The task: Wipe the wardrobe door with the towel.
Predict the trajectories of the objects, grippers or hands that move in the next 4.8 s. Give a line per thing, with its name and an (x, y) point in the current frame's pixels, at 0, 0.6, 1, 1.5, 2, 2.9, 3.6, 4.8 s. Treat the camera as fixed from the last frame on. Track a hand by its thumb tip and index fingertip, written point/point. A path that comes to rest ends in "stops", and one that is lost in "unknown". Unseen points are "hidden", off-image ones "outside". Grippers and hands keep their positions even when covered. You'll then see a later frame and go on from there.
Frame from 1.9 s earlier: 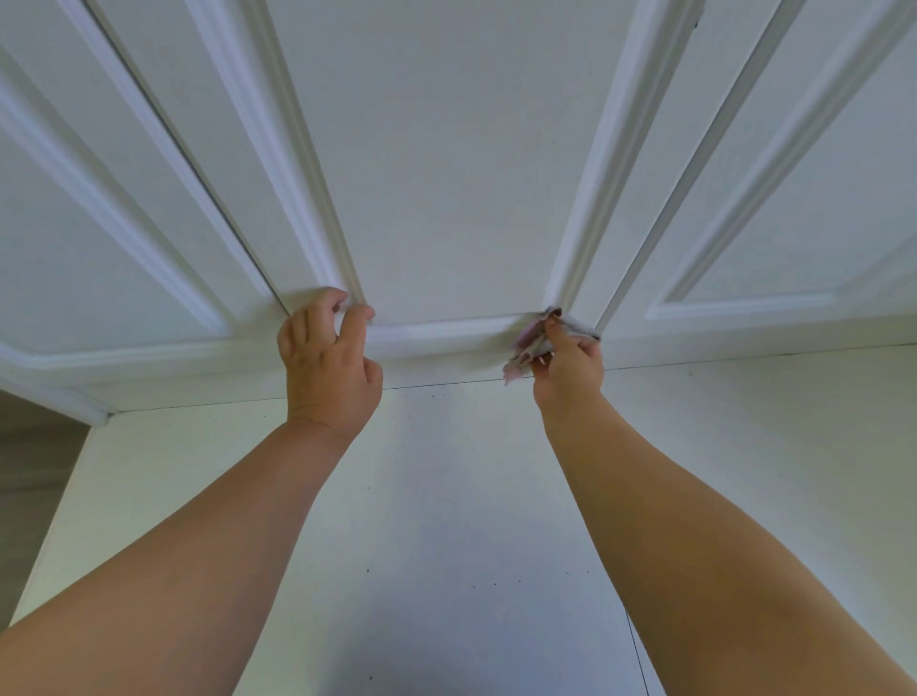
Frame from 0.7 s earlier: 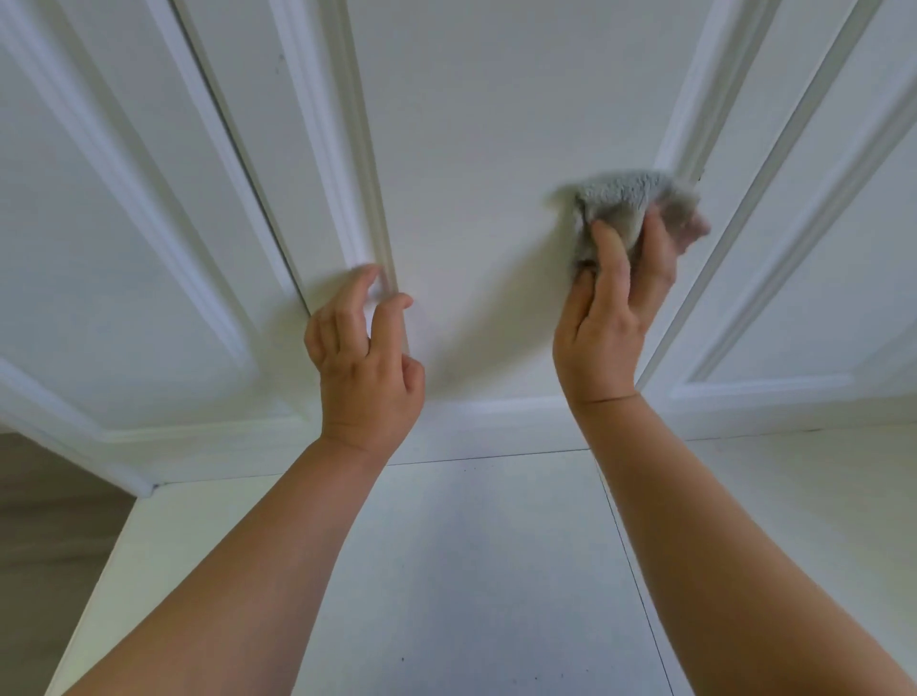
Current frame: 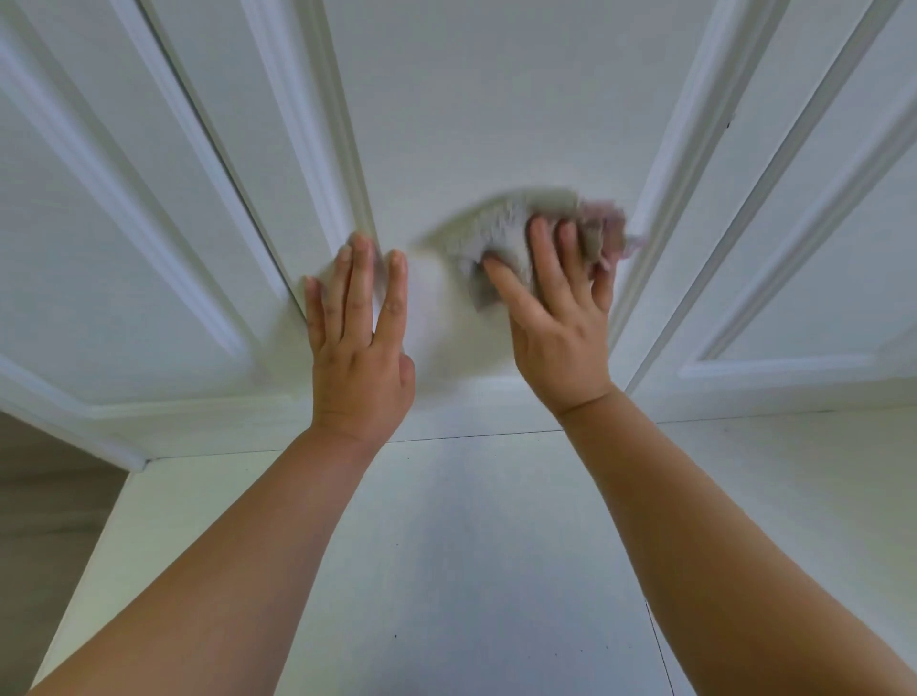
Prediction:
pink and grey towel: (539, 241) (539, 230) (679, 94) (648, 78) outside hidden hidden hidden
left hand: (378, 341)/(385, 251) (406, 293)/(407, 171) (413, 233)/(428, 51) (395, 189)/outside (305, 223)/(326, 64) unknown
right hand: (518, 282)/(493, 246) (524, 263)/(525, 283) (645, 146)/(666, 55) (589, 108)/outside outside unknown

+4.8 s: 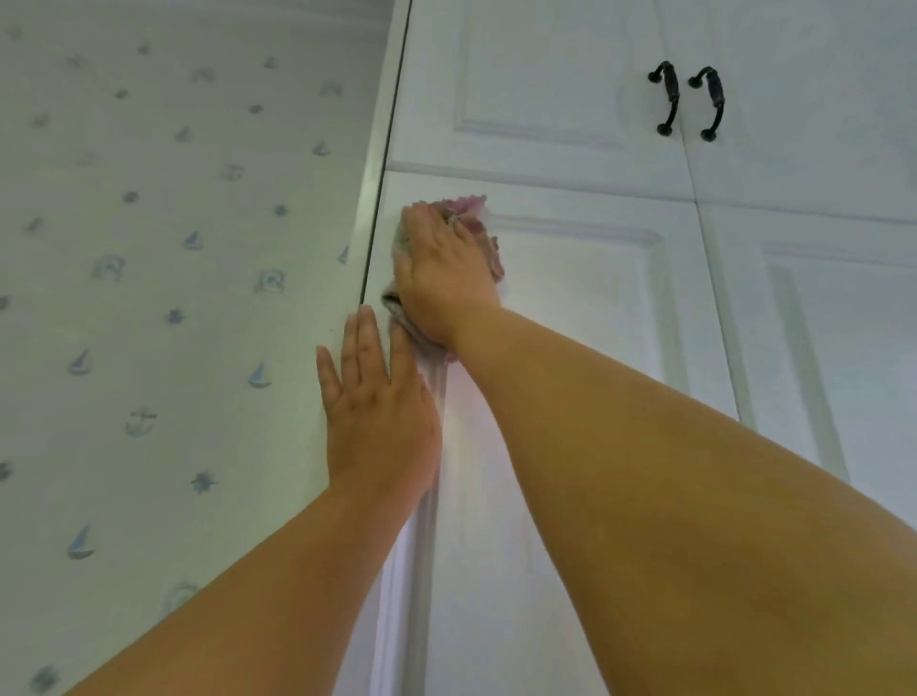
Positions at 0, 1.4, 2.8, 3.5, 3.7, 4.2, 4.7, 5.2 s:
pink and grey towel: (447, 258) (619, 256) (464, 325) (467, 302) (463, 413) (466, 255) (532, 334) (505, 398)
left hand: (410, 383)/(387, 319) (404, 376)/(383, 317) (376, 372)/(368, 323) (351, 391)/(367, 325) (371, 384)/(370, 339) (389, 387)/(373, 335) (362, 393)/(364, 340) (395, 399)/(368, 348)
right hand: (406, 251)/(405, 227) (571, 265)/(621, 218) (436, 363)/(414, 349) (427, 332)/(425, 274) (423, 477)/(416, 408) (443, 268)/(446, 213) (508, 344)/(512, 279) (467, 445)/(465, 364)

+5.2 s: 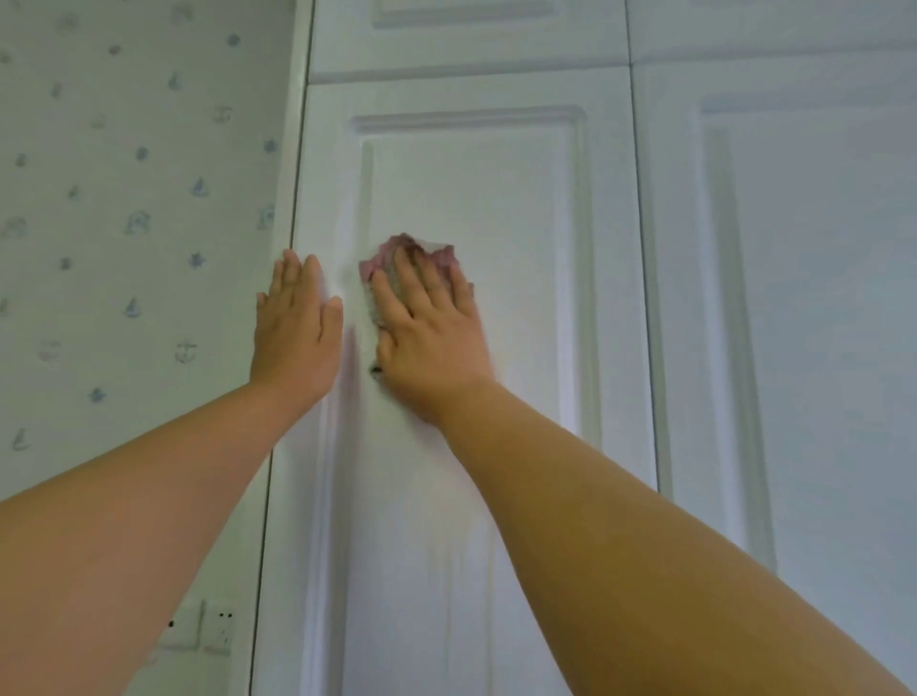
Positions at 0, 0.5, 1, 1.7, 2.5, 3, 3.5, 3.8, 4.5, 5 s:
pink and grey towel: (415, 287) (545, 265) (376, 285) (420, 275) (533, 395) (429, 499) (509, 326) (387, 326) (534, 445) (495, 540)
left hand: (325, 297)/(303, 256) (335, 304)/(301, 258) (314, 321)/(300, 277) (301, 345)/(273, 308) (290, 410)/(268, 368) (295, 423)/(267, 381) (308, 431)/(269, 387) (291, 434)/(267, 392) (325, 486)/(307, 424) (324, 487)/(306, 429)
right hand: (381, 329)/(377, 260) (511, 277)/(539, 216) (334, 308)/(343, 245) (388, 305)/(386, 236) (502, 437)/(500, 370) (419, 539)/(396, 477) (466, 356)/(484, 299) (358, 367)/(352, 309) (508, 482)/(509, 412) (478, 592)/(465, 512)

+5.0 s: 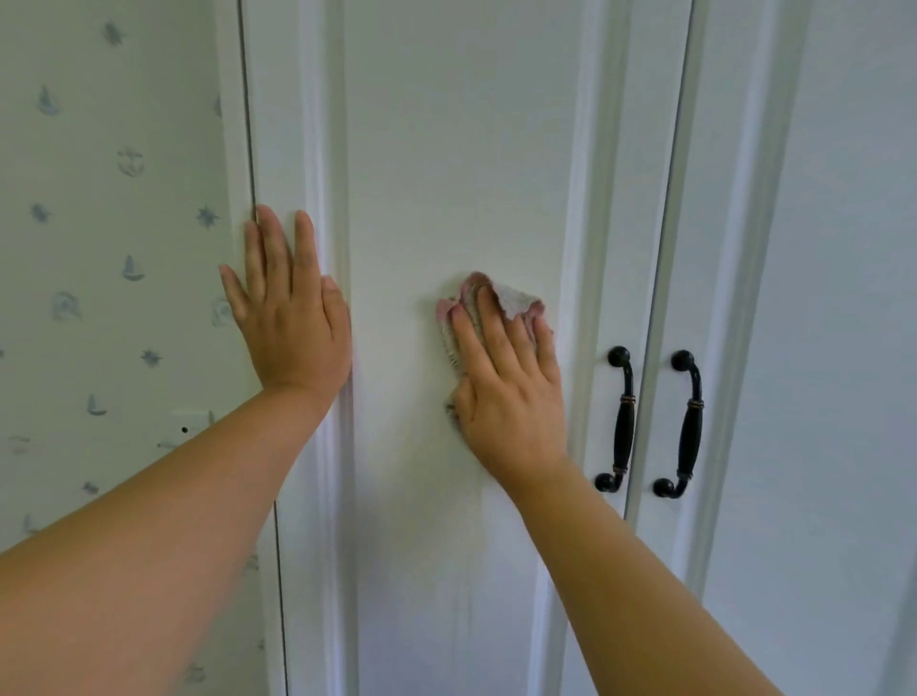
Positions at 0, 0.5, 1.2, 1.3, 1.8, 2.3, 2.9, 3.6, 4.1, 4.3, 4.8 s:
pink and grey towel: (490, 327) (538, 360) (387, 329) (371, 404) (386, 196) (370, 512) (402, 502) (442, 586) (456, 497) (438, 617) (370, 488)
left hand: (316, 279)/(289, 214) (314, 281)/(290, 215) (309, 287)/(278, 229) (294, 330)/(249, 283) (271, 362)/(246, 315) (264, 361)/(240, 315) (261, 365)/(239, 320) (324, 438)/(256, 409) (316, 510)/(262, 481) (313, 534)/(265, 504) (273, 564)/(261, 523)
right hand: (472, 371)/(462, 303) (503, 385)/(528, 332) (360, 368)/(357, 311) (353, 449)/(336, 393) (370, 247)/(354, 182) (375, 550)/(349, 507) (404, 541)/(369, 487) (461, 630)/(414, 580) (458, 535)/(434, 486) (457, 643)/(416, 609) (372, 522)/(347, 475)

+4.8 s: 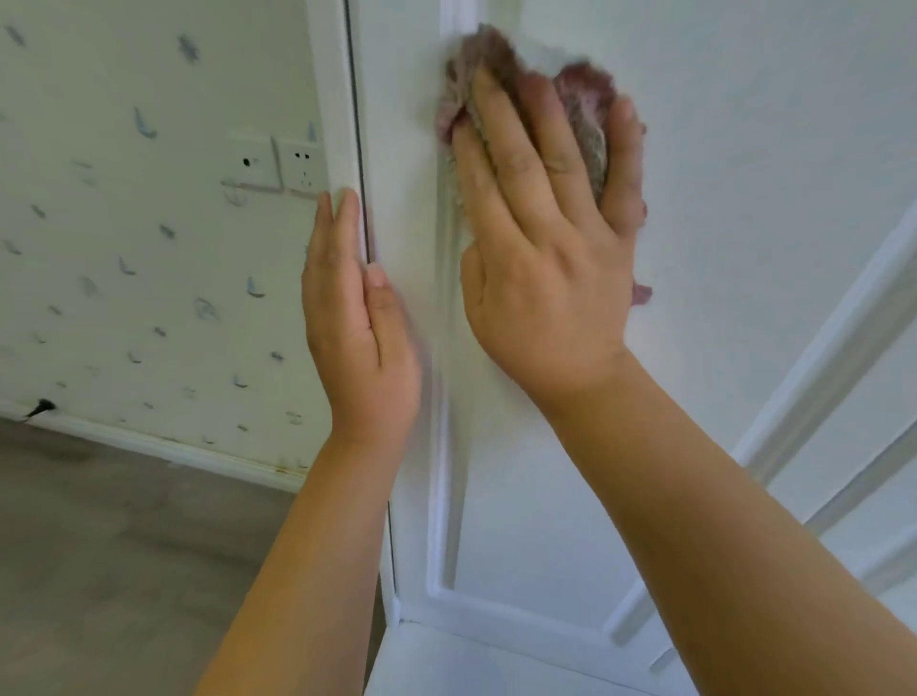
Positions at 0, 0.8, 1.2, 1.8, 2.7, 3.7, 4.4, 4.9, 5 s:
pink and grey towel: (537, 129) (571, 405) (483, 523) (537, 610) outside (611, 695) outside outside (655, 687)
left hand: (361, 270)/(340, 206) (408, 509)/(412, 468) (382, 585)/(384, 539) (401, 639)/(401, 587) outside (594, 648)/(615, 653) (550, 631)/(536, 628) (625, 665)/(628, 638) (628, 636)/(611, 597)
right hand: (534, 198)/(491, 104) (562, 434)/(534, 391) (480, 550)/(451, 517) (519, 636)/(493, 607) outside/(606, 684) outside/(620, 688) outside/(641, 695) outside/(634, 674) (677, 684)/(685, 655)

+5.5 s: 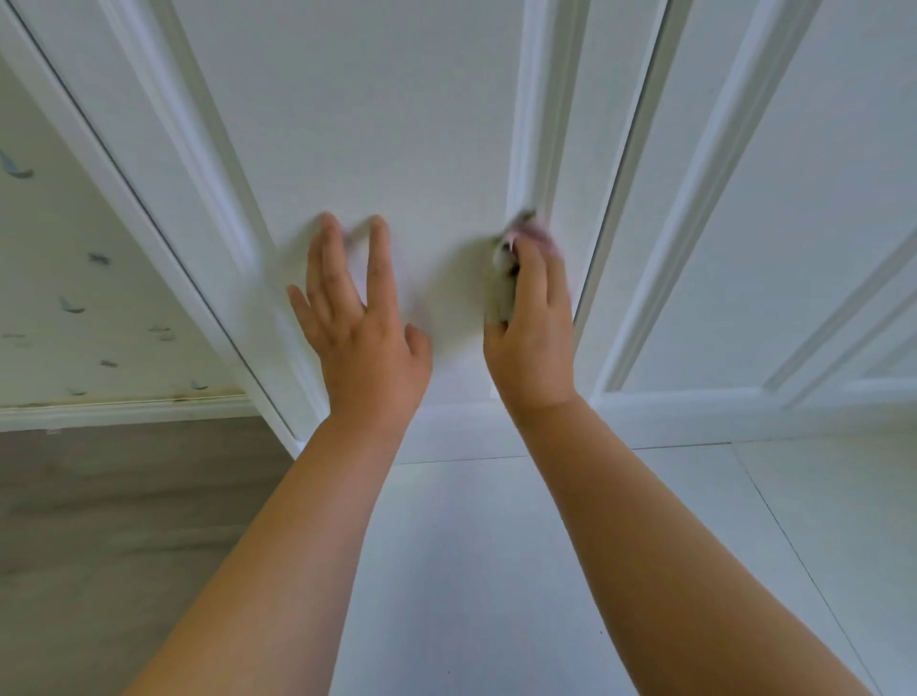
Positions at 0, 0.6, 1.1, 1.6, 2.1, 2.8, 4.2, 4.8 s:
pink and grey towel: (521, 255) (528, 244) (498, 418) (526, 393) (593, 167) (737, 85) outside outside
left hand: (400, 331)/(374, 225) (411, 379)/(413, 289) (430, 404)/(432, 325) (401, 427)/(401, 345) (492, 258)/(520, 148) (570, 100)/outside (771, 119)/outside (759, 120)/outside
right hand: (520, 290)/(513, 244) (526, 277)/(527, 228) (481, 450)/(472, 414) (523, 433)/(491, 398) (569, 188)/(557, 142) (715, 126)/(724, 65) outside outside

